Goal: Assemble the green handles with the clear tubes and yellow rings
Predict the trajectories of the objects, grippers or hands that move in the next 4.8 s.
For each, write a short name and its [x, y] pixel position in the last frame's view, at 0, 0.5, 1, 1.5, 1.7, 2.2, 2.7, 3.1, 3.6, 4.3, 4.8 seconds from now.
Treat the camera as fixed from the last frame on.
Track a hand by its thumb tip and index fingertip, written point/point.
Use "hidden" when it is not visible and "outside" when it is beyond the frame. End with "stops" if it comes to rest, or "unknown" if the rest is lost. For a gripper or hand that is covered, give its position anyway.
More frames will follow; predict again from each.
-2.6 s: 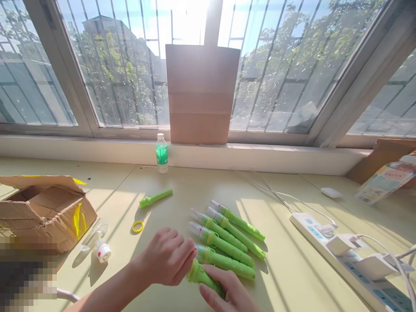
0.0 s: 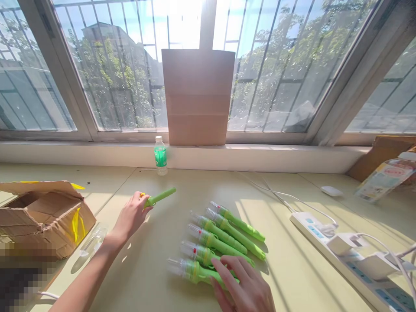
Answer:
green handle with open threaded end: [160, 197] [216, 275] [216, 267] [217, 264] [216, 264] [216, 263] [217, 266] [215, 266] [217, 265] [218, 268] [217, 274]
yellow ring: [142, 196] [193, 243] [188, 236] [191, 246] [191, 246] [189, 245] [194, 248] [193, 250] [195, 247] [196, 246] [193, 251]
left hand: [149, 205]/[151, 202] [201, 285]/[210, 262] [191, 243]/[182, 242] [195, 254]/[193, 247] [197, 255]/[191, 249] [199, 252]/[193, 252] [193, 246]/[195, 252] [192, 265]/[188, 256] [195, 258]/[191, 256] [204, 271]/[191, 257] [209, 275]/[196, 261]
right hand: [219, 276]/[213, 264] [227, 271]/[215, 254] [224, 275]/[216, 257] [226, 271]/[217, 252] [227, 269]/[217, 252] [226, 270]/[216, 253] [225, 271]/[215, 255] [224, 273]/[215, 254] [222, 273]/[215, 253] [217, 276]/[209, 266] [212, 281]/[207, 275]

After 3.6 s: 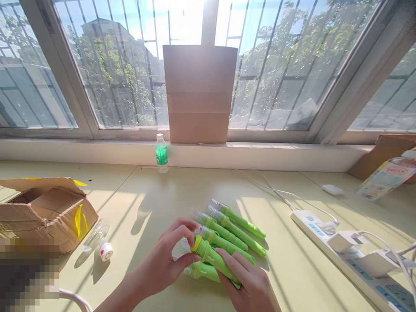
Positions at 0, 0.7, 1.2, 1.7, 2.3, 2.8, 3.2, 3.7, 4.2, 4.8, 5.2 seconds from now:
green handle with open threaded end: [218, 262] [219, 264] [218, 270] [217, 266] [218, 263] [217, 264] [217, 267] [219, 268] [219, 273] stops
yellow ring: [196, 244] [197, 243] [195, 247] [195, 244] [196, 244] [196, 243] [196, 242] [202, 243] [203, 247] [205, 249] [204, 250]
left hand: [196, 254]/[192, 252] [205, 267]/[192, 253] [210, 271]/[198, 257] [205, 261]/[187, 252] [202, 259]/[188, 257] [205, 260]/[190, 255] [206, 263]/[192, 254] [210, 268]/[196, 254] [207, 268]/[198, 260] [213, 283]/[199, 261] [206, 267]/[198, 264]
right hand: [223, 269]/[216, 250] [218, 272]/[210, 262] [213, 277]/[208, 271] [216, 271]/[212, 276] [214, 275]/[210, 260] [210, 275]/[205, 268] [208, 279]/[212, 270] [218, 269]/[211, 261] [219, 271]/[212, 287] [223, 275]/[211, 272] [213, 286]/[218, 279]

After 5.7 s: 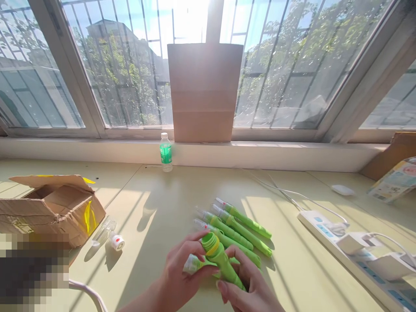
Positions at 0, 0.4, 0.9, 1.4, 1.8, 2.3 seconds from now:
left hand: [213, 266]/[208, 260] [215, 268]/[208, 262] [210, 261]/[205, 259] [211, 263]/[206, 257] [206, 260]/[209, 258] [209, 262]/[208, 257]
right hand: [218, 276]/[220, 270] [219, 273]/[219, 265] [218, 266]/[215, 267] [218, 268]/[221, 263] [226, 258]/[220, 270] [224, 262]/[220, 277]

